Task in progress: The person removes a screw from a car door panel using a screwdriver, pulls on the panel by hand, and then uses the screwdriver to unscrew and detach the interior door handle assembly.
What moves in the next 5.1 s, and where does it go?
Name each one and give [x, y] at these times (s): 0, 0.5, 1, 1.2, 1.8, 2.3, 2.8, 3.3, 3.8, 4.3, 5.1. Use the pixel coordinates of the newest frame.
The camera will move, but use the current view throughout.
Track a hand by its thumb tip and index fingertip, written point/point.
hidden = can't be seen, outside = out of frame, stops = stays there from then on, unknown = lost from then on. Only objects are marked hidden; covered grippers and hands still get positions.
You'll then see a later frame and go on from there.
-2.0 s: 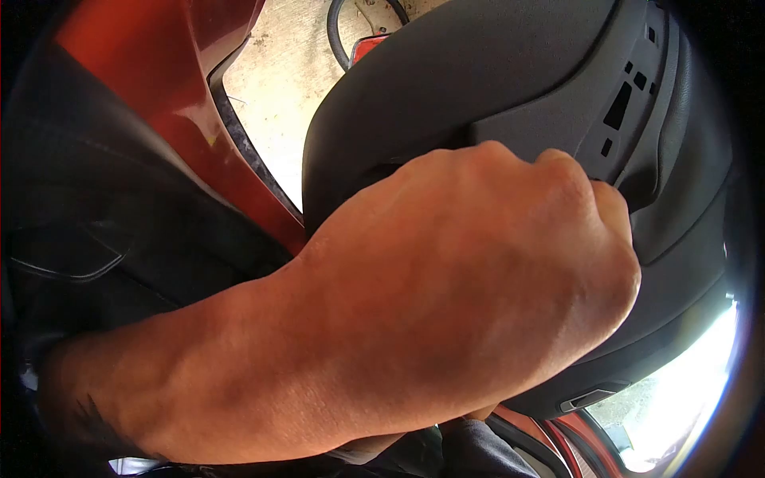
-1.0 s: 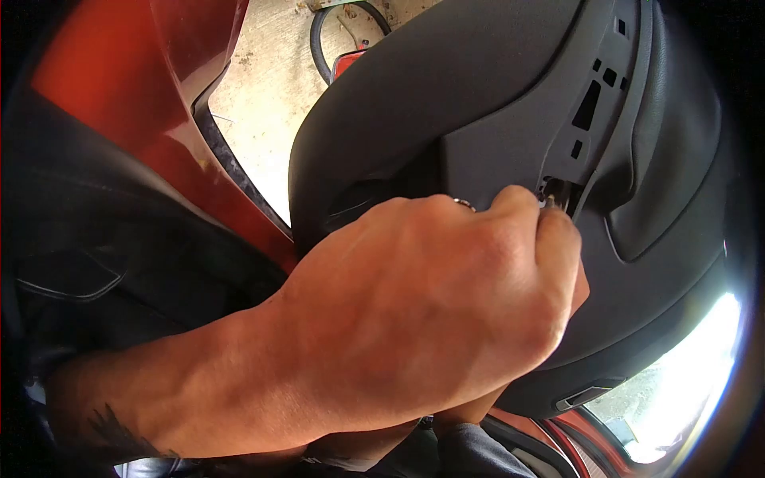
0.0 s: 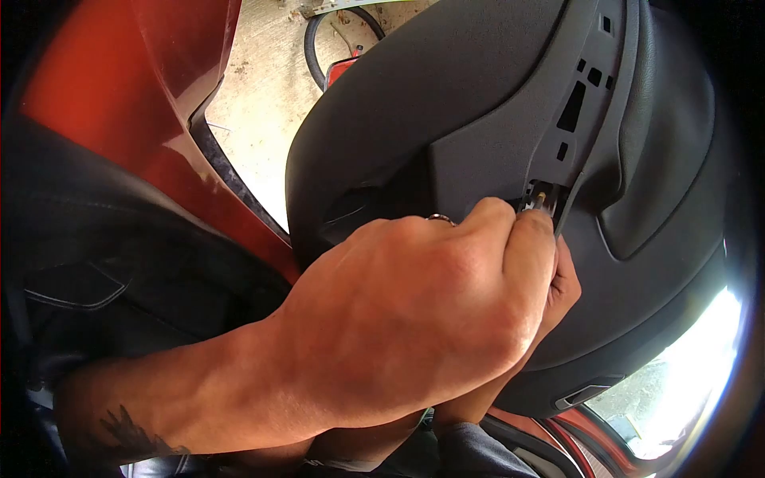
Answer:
amber and black handled screwdriver: [537, 206] [533, 209] [536, 210] [544, 205] [547, 202] [533, 212] [518, 224] [501, 242] [544, 248] [526, 250] [529, 245]
left hand: [482, 275]/[516, 227] [478, 277]/[512, 228] [477, 283]/[509, 232] [477, 281]/[507, 228] [488, 282]/[518, 226] [512, 259]/[529, 215] [550, 266]/[537, 196] [514, 298]/[511, 209] [488, 329]/[555, 248] [474, 332]/[549, 269] [497, 345]/[562, 260]
right hand: [544, 241]/[538, 221] [545, 243]/[536, 222] [544, 243]/[542, 218] [545, 243]/[545, 218] [545, 241]/[547, 214] [567, 254]/[579, 234] [496, 215]/[535, 173] [487, 208]/[548, 183] [534, 267]/[549, 252] [562, 242]/[522, 233] [562, 239]/[512, 212]

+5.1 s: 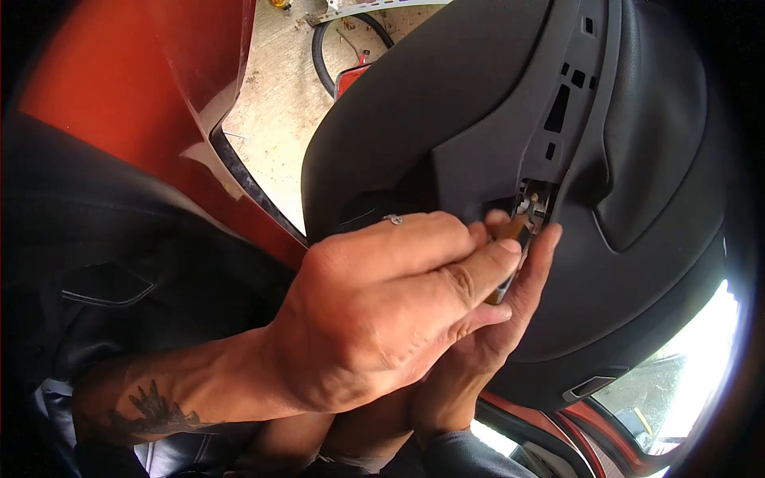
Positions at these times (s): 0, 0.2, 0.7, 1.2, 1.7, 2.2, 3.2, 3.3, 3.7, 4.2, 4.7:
amber and black handled screwdriver: [512, 235] [510, 238] [514, 230] [512, 234] [487, 259] [504, 262] [493, 241] [487, 250] [482, 256] [494, 249] [478, 255]
left hand: [482, 320]/[527, 245] [474, 315]/[515, 251] [482, 297]/[503, 230] [486, 294]/[515, 244] [476, 315]/[455, 286] [508, 307]/[481, 282] [489, 293]/[461, 271] [495, 290]/[472, 270] [455, 303]/[457, 268] [489, 300]/[483, 253] [503, 312]/[501, 235]
right hand: [548, 231]/[500, 208] [553, 231]/[504, 235] [546, 230]/[503, 187] [551, 246]/[500, 206] [535, 255]/[483, 221] [549, 248]/[509, 203] [535, 240]/[492, 200] [536, 244]/[493, 203] [533, 225]/[476, 220] [533, 234]/[501, 195] [528, 226]/[485, 206]

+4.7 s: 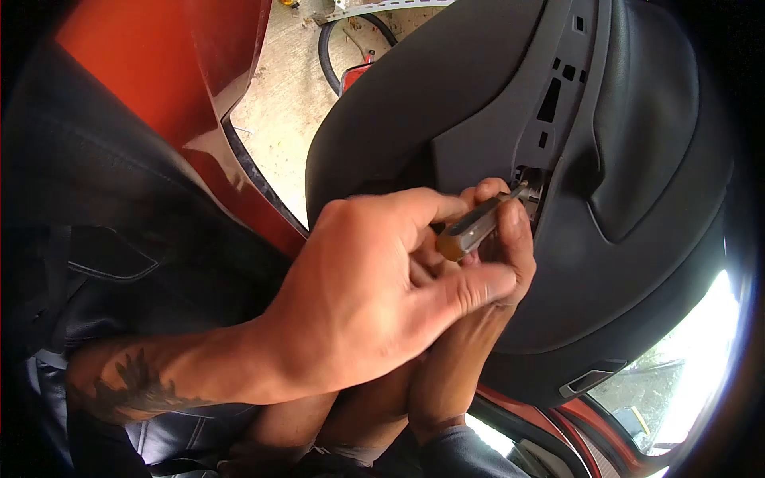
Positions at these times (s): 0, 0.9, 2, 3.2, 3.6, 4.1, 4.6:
amber and black handled screwdriver: [473, 226] [542, 220] [525, 229] [510, 191] [539, 234] [513, 232] [506, 190]
left hand: [497, 271]/[493, 203] [542, 241]/[525, 203] [557, 246]/[517, 258] [491, 204]/[475, 180] [568, 266]/[523, 272] [511, 247]/[528, 224] [505, 212]/[479, 212]
right hand: [520, 204]/[480, 186] [539, 231]/[539, 232] [542, 197]/[501, 204] [535, 200]/[495, 207] [544, 202]/[508, 207] [559, 202]/[510, 207] [537, 174]/[487, 172]

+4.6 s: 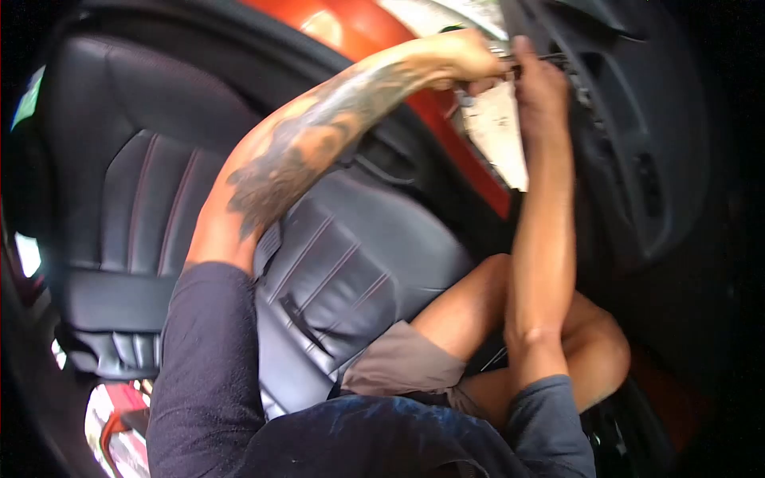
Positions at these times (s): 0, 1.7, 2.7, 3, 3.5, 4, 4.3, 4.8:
amber and black handled screwdriver: [508, 61] hidden [505, 57] [507, 59] [503, 53] [514, 60] [521, 50] [520, 31]
left hand: [504, 68]/[494, 77] [514, 48]/[519, 36] [496, 66]/[496, 53] [497, 65]/[499, 45] [500, 37]/[503, 73] [507, 56]/[505, 71] [511, 59]/[509, 46] [520, 30]/[518, 45]
right hand: [514, 40]/[512, 65] [519, 36]/[501, 48] [522, 41]/[506, 53] [524, 47]/[508, 46] [529, 43]/[513, 42] [571, 79]/[588, 91] stops

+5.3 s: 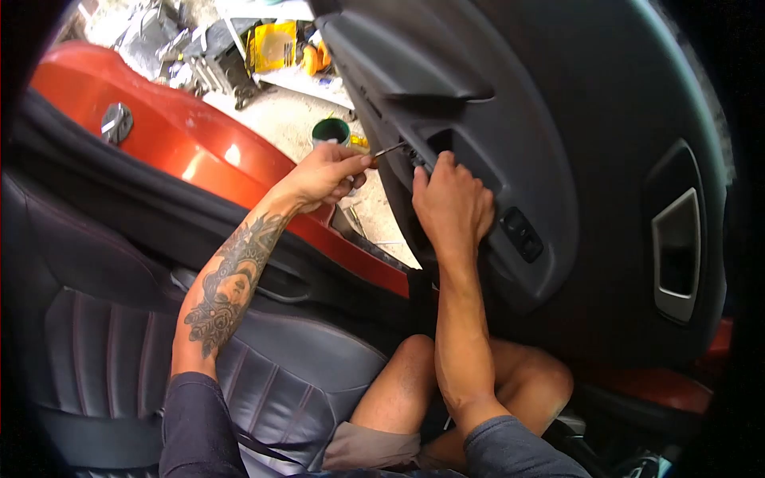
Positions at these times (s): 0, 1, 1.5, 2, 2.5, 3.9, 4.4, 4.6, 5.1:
amber and black handled screwdriver: [371, 157] [352, 165] [385, 160] [383, 154] [359, 158] [385, 151] [388, 153] [388, 152] [357, 159]
left hand: [370, 158]/[375, 168] [374, 151]/[372, 170] [379, 175]/[369, 160] [385, 160]/[376, 164] [369, 144]/[380, 160] [385, 153]/[379, 165] [388, 150]/[377, 168] [390, 162]/[370, 165] [369, 144]/[376, 162]

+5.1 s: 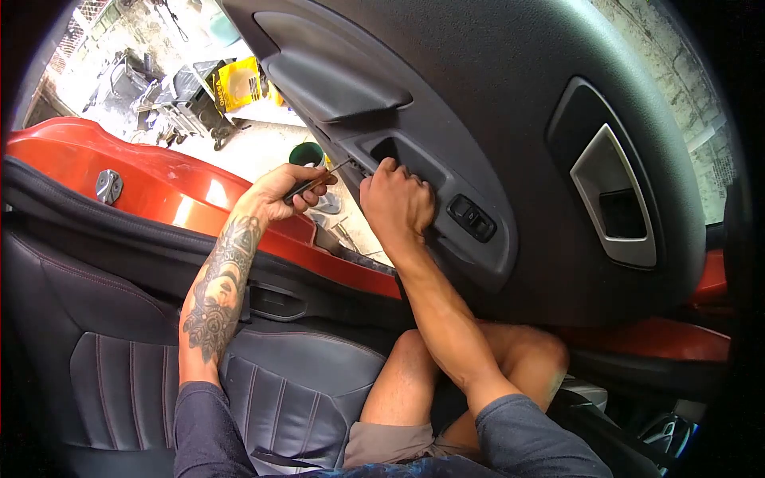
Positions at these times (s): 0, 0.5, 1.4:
amber and black handled screwdriver: [313, 182] [336, 172] [311, 178]

